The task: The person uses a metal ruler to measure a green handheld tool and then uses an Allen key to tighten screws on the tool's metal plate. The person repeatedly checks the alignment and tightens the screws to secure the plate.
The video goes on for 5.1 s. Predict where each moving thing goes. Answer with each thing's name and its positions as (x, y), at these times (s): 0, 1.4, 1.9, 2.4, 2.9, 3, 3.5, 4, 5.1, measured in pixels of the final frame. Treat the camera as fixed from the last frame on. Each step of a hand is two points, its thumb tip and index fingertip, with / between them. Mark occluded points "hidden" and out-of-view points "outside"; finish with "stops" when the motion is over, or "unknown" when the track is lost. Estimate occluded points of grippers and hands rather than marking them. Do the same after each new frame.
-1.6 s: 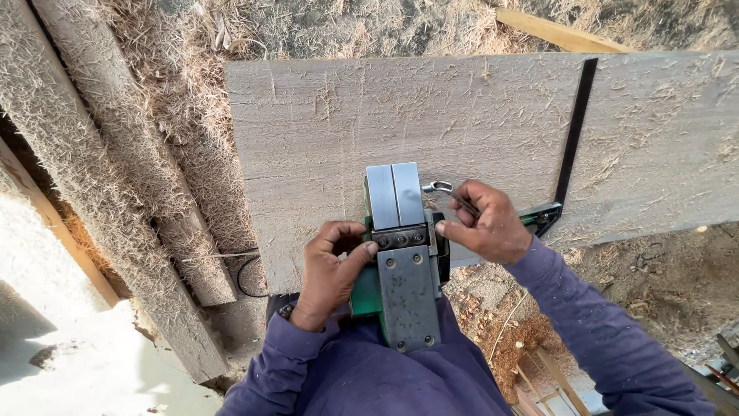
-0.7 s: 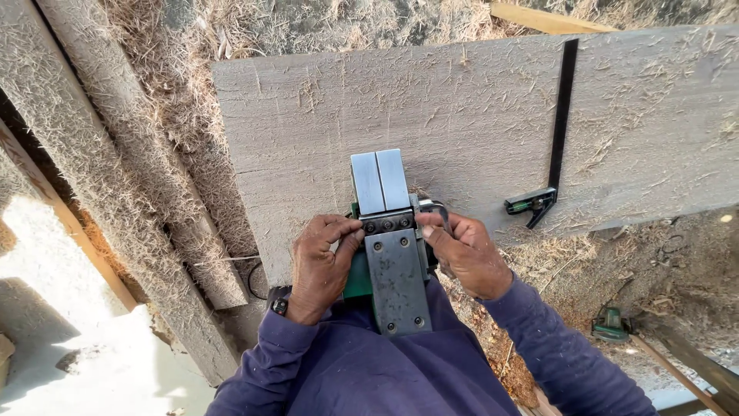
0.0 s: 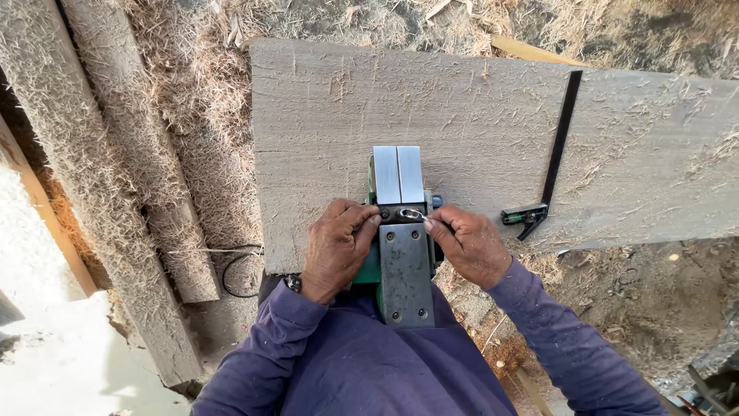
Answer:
L-shaped metal socket wrench: (425, 218) (469, 168) stops
right hand: (427, 225)/(430, 224) (427, 222)/(424, 214) (444, 225)/(424, 212) (445, 233)/(423, 211) (432, 239)/(418, 213) (431, 243)/(420, 215) (428, 243)/(427, 214) (442, 205)/(441, 197) (514, 211)/(512, 190)

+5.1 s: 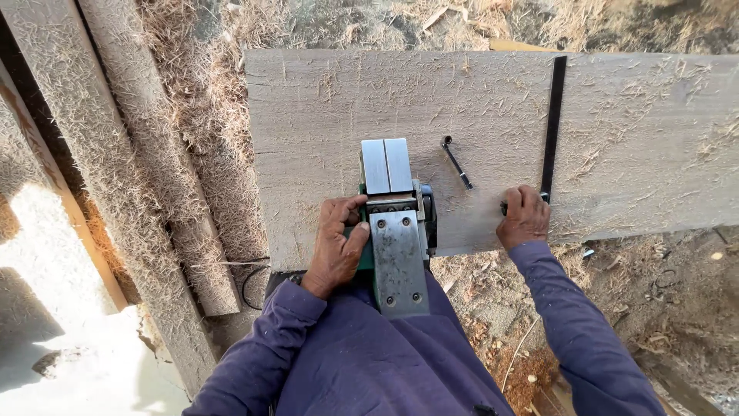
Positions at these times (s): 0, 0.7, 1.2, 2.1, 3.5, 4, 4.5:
green electric planer: (393, 228) (398, 228) (401, 225) (385, 236) (359, 238) (359, 235) (389, 235)
metal combination square ruler: (551, 144) (506, 272) (442, 271) (484, 222) hidden hidden hidden
left hand: (364, 228)/(364, 198) (368, 218)/(371, 190) (371, 213)/(374, 187) (369, 209)/(367, 183) (357, 217)/(339, 188) (357, 214)/(340, 186) (376, 213)/(375, 190)
right hand: (514, 213)/(509, 193) (573, 285)/(597, 246) (492, 300)/(490, 295) (481, 300)/(503, 293) unknown

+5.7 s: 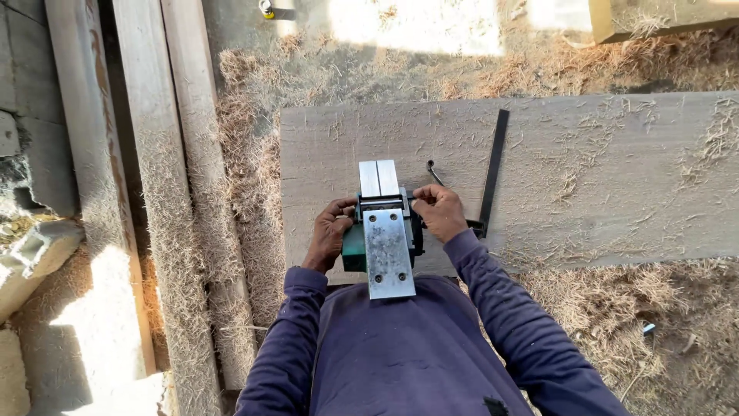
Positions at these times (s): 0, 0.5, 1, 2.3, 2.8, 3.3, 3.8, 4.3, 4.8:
left hand: (348, 223)/(356, 201) (357, 208)/(353, 209) (357, 204)/(353, 210) stops
right hand: (415, 199)/(415, 196) (407, 199)/(401, 205) (406, 203)/(397, 205) (405, 203)/(394, 205) (403, 203)/(393, 206) (376, 203)/(384, 204) (377, 204)/(382, 203) (374, 205)/(377, 202) (387, 217)/(375, 203)

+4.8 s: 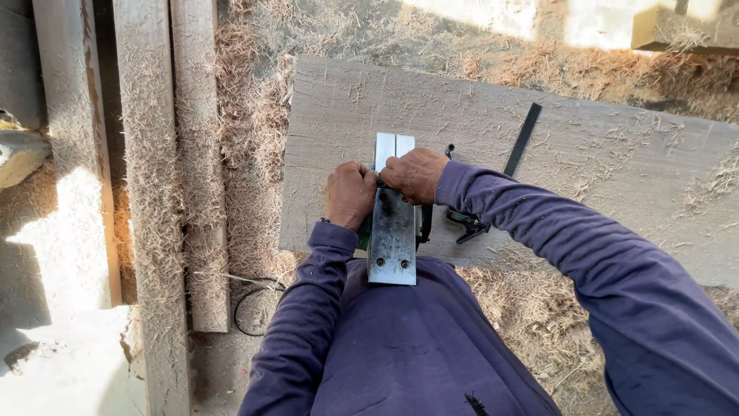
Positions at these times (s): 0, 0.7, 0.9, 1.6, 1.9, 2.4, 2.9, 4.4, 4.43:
L-shaped metal socket wrench: (449, 154) (449, 154) (449, 154) (449, 166) (450, 165) (417, 187) (411, 192) (439, 171) (438, 159)
right hand: (405, 194)/(395, 177) (395, 172)/(403, 175) (393, 178)/(399, 178) (435, 176)/(452, 169) (453, 166)/(451, 163) (411, 191)/(405, 178) (402, 195)/(400, 183) (430, 173)/(421, 170) (434, 167)/(426, 161)

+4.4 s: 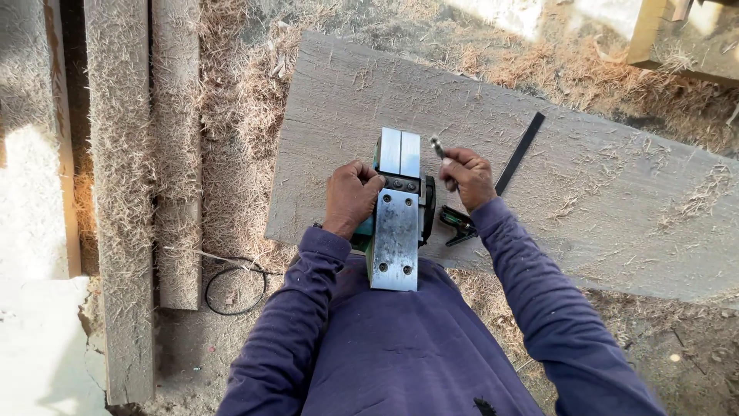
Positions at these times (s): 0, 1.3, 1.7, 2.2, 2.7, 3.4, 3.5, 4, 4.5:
right hand: (442, 169)/(434, 162) (400, 180)/(408, 185) (432, 175)/(436, 182) (430, 185)/(434, 185) (432, 185)/(433, 179) (438, 180)/(425, 183) stops

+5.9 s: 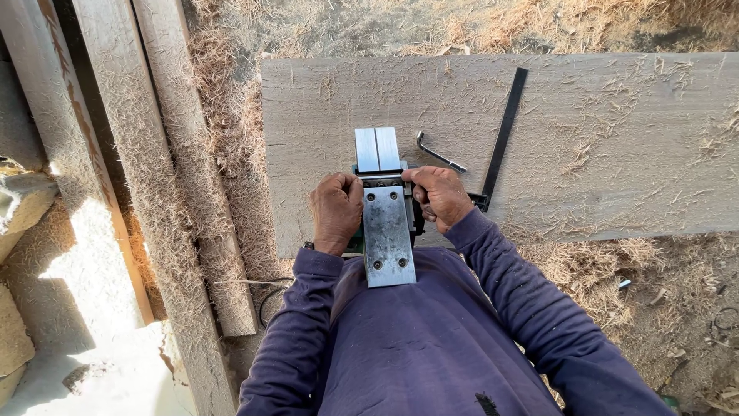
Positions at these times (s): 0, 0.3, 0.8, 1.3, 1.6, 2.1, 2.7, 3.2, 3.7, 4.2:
right hand: (415, 174)/(405, 179) (415, 173)/(405, 179) (414, 171)/(404, 179) (413, 172)/(403, 179) (413, 172)/(403, 179) (362, 186)/(371, 182) (363, 184)/(367, 178) (404, 159)/(415, 166) (409, 179)/(416, 175) (391, 175)/(403, 177)

